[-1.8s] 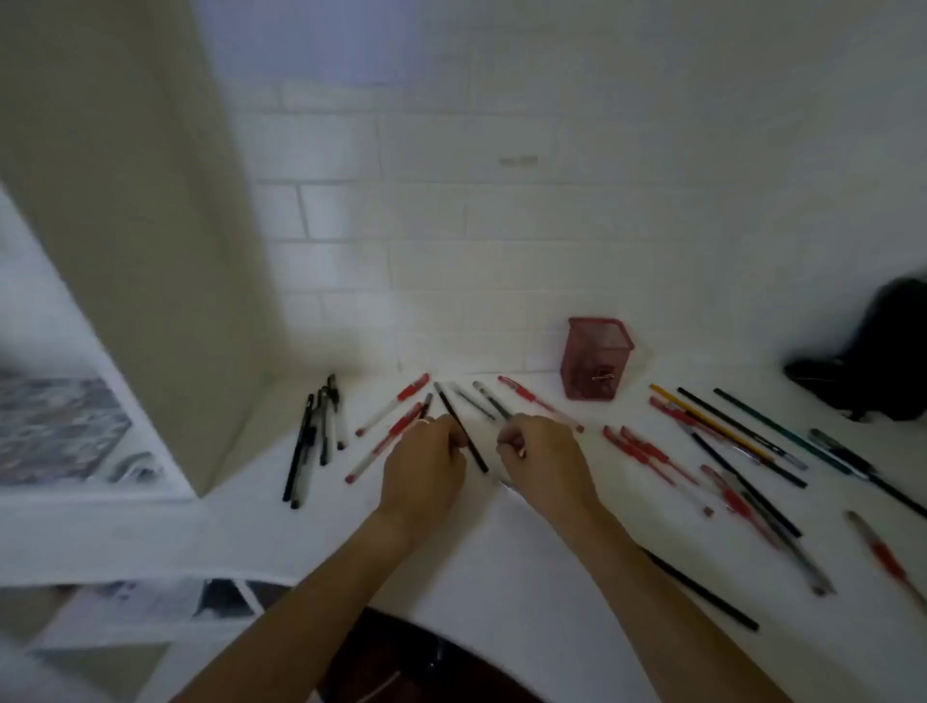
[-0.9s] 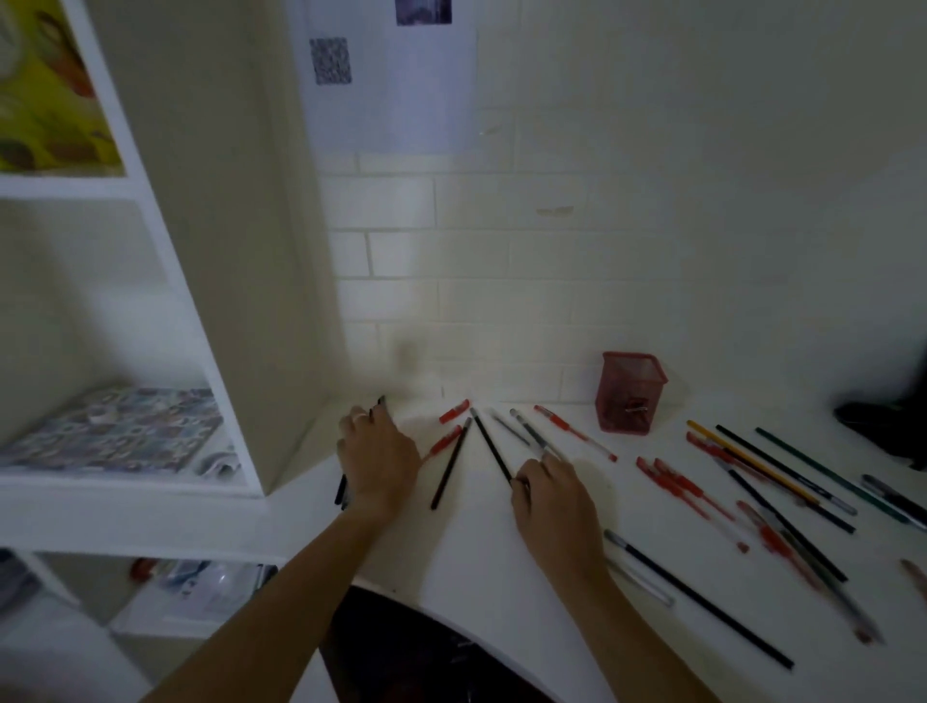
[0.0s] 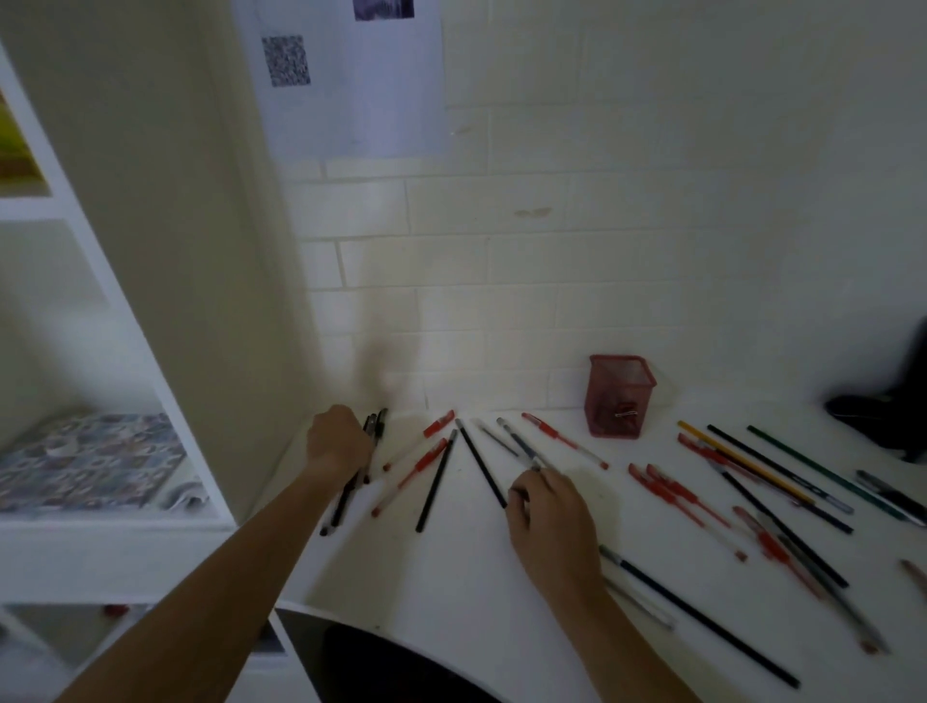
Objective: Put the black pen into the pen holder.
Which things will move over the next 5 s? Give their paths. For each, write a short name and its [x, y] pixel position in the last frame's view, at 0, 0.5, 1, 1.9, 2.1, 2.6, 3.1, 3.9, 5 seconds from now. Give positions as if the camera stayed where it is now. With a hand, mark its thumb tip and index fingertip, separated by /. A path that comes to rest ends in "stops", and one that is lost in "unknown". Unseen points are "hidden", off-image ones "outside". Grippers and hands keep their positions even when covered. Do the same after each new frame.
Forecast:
black gel pen: [352, 467] [503, 433] [656, 325] [647, 373] [669, 358] [669, 358] hidden hidden hidden
black gel pen: [359, 454] [359, 454] [369, 446] [379, 436] [387, 424] [505, 419] [629, 343] [625, 380] [636, 363]
black pencil and gel pen: [340, 500] [340, 500] [340, 500] [340, 500] [340, 500] [340, 500] [370, 449] [543, 396] [627, 343]
left hand: [357, 437]/[353, 449] [521, 387]/[506, 378] [379, 435]/[373, 437] [362, 441]/[363, 437] [386, 427]/[381, 432] [507, 432]/[502, 426] [373, 450]/[371, 449] [553, 383]/[544, 370] [629, 319]/[623, 312]
right hand: [517, 495]/[519, 501] [494, 423]/[499, 428] [644, 326]/[640, 344] [654, 363]/[686, 365] [617, 377]/[611, 374] [517, 392]/[517, 401] [654, 337]/[671, 311] [633, 348]/[640, 334] [637, 370]/[641, 368]

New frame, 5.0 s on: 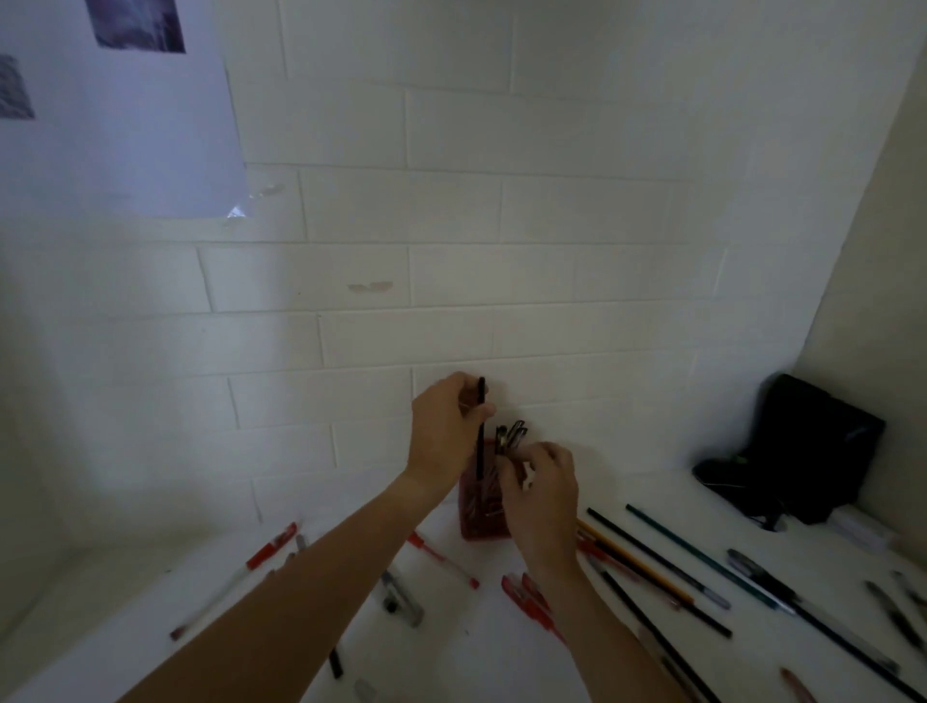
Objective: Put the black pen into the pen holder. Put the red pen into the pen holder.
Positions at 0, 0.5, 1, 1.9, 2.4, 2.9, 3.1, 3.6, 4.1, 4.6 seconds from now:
red gel pen: [232, 627] [232, 627] [227, 630] [439, 424] [481, 444] hidden hidden hidden hidden hidden
black pencil with silver end: [313, 621] [313, 621] [307, 606] [533, 404] [512, 438] [505, 430] hidden hidden hidden hidden
red pen and black pencil: [237, 580] [237, 580] [237, 580] [237, 580] [237, 580] [237, 580] [237, 580] [245, 645] [385, 433] [482, 436]
pair of clear gel pens: [397, 596] [397, 596] [397, 596] [397, 596] [397, 596] [397, 596] [397, 596] [347, 606] [481, 440] [512, 446]
left hand: [491, 404]/[485, 395] [451, 460]/[451, 446] [250, 618]/[219, 584] [433, 432]/[423, 419] [481, 455]/[475, 445] [426, 460]/[421, 446] [332, 540]/[287, 513] [269, 602]/[251, 602] [389, 421]/[383, 418] [482, 429]/[480, 422]
right hand: [505, 460]/[510, 457] [503, 471]/[510, 468] [304, 623]/[322, 607] [509, 435]/[515, 433] [503, 460]/[510, 459] [519, 455]/[527, 448] [400, 534]/[402, 523] [341, 583]/[358, 567] [490, 424]/[492, 434] [509, 452]/[517, 448]

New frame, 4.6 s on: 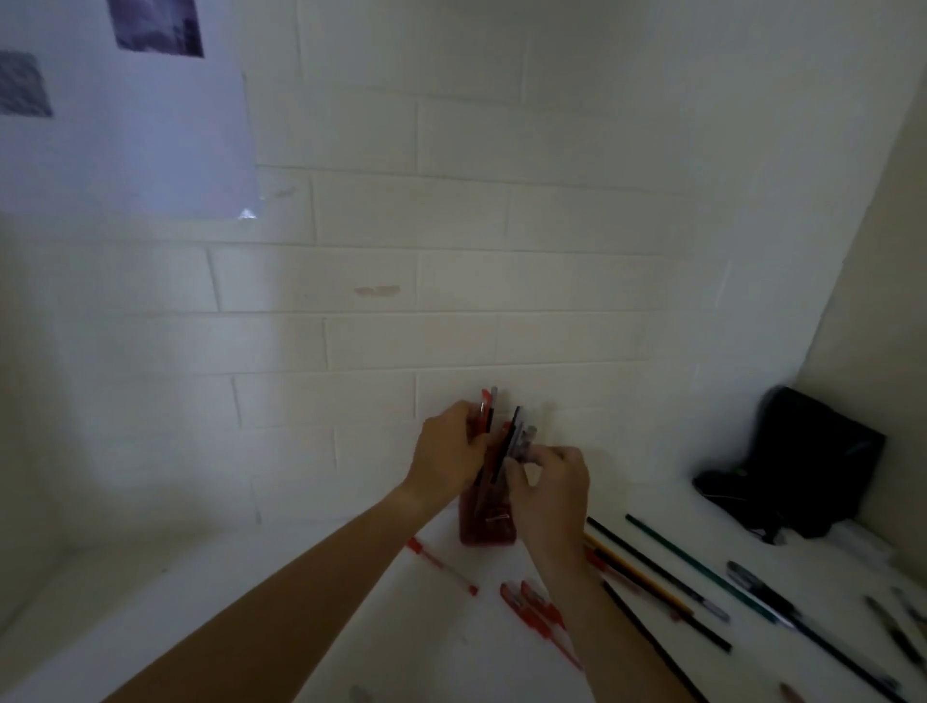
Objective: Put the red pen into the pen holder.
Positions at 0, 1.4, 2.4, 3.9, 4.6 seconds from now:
red pen and black pencil: [484, 442] [488, 465] [488, 465] hidden hidden
red pen and white pen: [440, 565] [460, 590] [397, 678] [471, 407] [467, 423]
two red pens and black pencil: [539, 619] [547, 652] outside [520, 428] [509, 429]
left hand: [484, 435]/[482, 428] [455, 555]/[420, 547] [412, 677]/[396, 616] [476, 405]/[478, 414] [464, 420]/[473, 432]
right hand: [511, 458]/[519, 455] [515, 602]/[534, 600] outside [506, 419]/[511, 407] [519, 422]/[519, 404]

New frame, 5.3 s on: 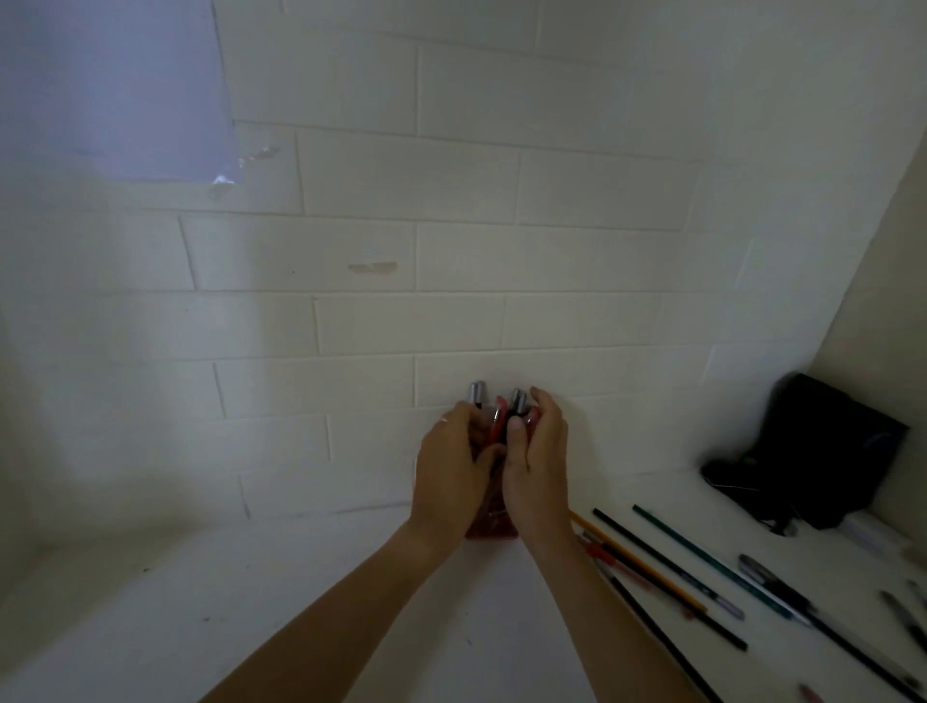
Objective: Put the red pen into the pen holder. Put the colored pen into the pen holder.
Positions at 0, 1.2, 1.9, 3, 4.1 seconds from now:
two red pens and black pencil: [523, 428] [518, 446] [518, 446] hidden hidden
red pen and gray pen: outside outside outside [489, 422] hidden
bunch of yellow and black pencils with red pen: [645, 573] [634, 581] [636, 608] [609, 502] [539, 389]
left hand: [497, 447]/[493, 432] [546, 591]/[554, 560] outside [496, 416]/[486, 431] [478, 460]/[472, 449]
right hand: [519, 419]/[532, 389] [597, 588]/[627, 566] [616, 589]/[631, 574] [601, 468]/[591, 476] [544, 372]/[542, 369]

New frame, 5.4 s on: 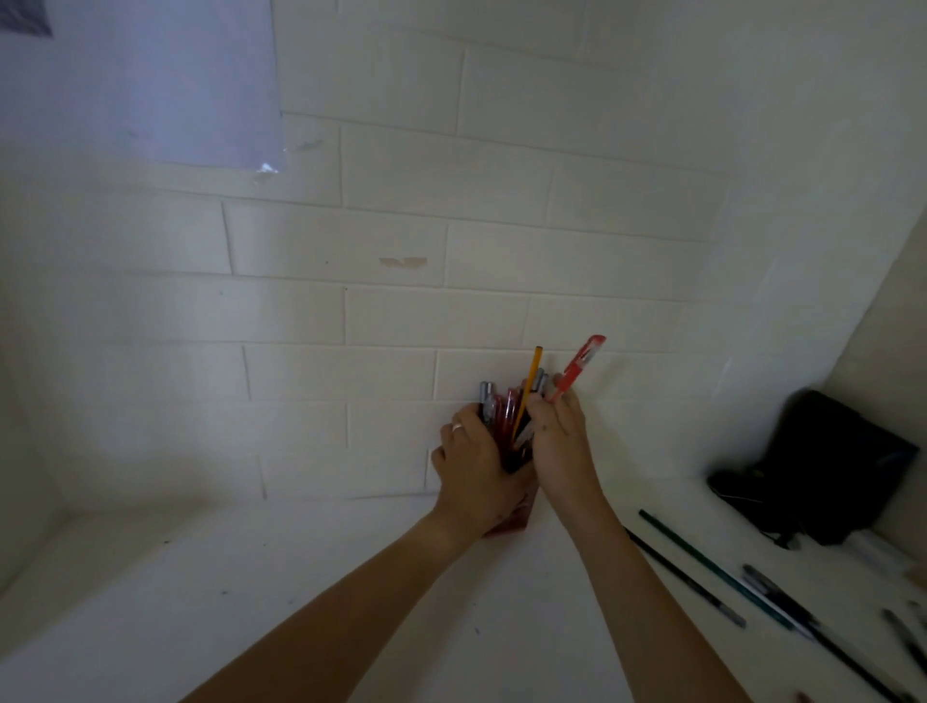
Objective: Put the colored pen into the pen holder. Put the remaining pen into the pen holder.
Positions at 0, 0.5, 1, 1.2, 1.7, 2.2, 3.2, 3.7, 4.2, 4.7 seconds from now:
bunch of yellow and black pencils with red pen: [540, 401] [529, 407] [536, 418] [537, 428] [529, 439] [520, 438] [506, 437] stops
green pencil and black pencil: [697, 571] [697, 571] [697, 571] [697, 571] [697, 571] [697, 571] [697, 571] [698, 581] [690, 624] [711, 664]
left hand: [535, 458]/[485, 414] [528, 446]/[476, 401] [548, 453]/[526, 415] [537, 452]/[528, 410] [561, 455]/[511, 412] [546, 448]/[544, 416] [530, 440]/[471, 407] [577, 491]/[583, 478] [635, 585]/[641, 612] [691, 585]/[712, 602]
right hand: [531, 392]/[523, 380] [500, 421]/[572, 376] [488, 419]/[515, 410] [486, 422]/[523, 391] [547, 402]/[523, 373] [484, 421]/[496, 386] [580, 422]/[573, 413] [658, 546]/[671, 544] [649, 583]/[654, 591] [728, 630]/[696, 614]

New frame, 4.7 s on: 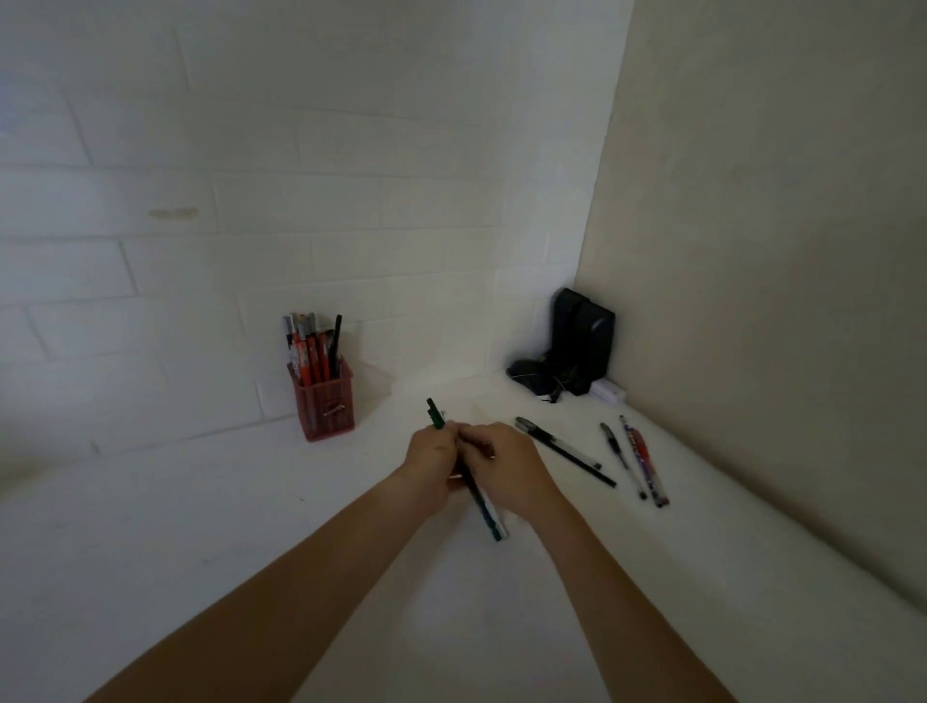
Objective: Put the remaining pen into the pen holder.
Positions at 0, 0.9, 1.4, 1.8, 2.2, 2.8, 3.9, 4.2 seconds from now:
green pencil and black pencil: [465, 471] [504, 496] [470, 472] [471, 477] [466, 473] [448, 468] [401, 479] [395, 475]
red gel pen: [546, 513] [508, 510] [477, 498] [491, 502] [487, 492] [466, 494] [438, 499] [437, 491]
black gel pen and dark pencil: [563, 451] [563, 451] [553, 452] [549, 465] [492, 470] [471, 483] [439, 499] [438, 489]
bunch of black, red and patterned pens: [636, 461] [636, 461] [636, 461] [636, 461] [636, 461] [635, 456] [508, 458] [476, 460]
left hand: [452, 426]/[470, 436] [503, 445]/[515, 465] [487, 448]/[480, 449] [485, 459]/[485, 458] [474, 443]/[484, 453] [470, 438]/[471, 448] [439, 446]/[446, 454] [425, 435]/[436, 445]
right hand: [461, 441]/[448, 440] [501, 463]/[503, 486] [543, 449]/[556, 440] [534, 485]/[538, 473] [486, 444]/[489, 454] [611, 451]/[639, 451] [500, 447]/[507, 448] [461, 435]/[475, 446]

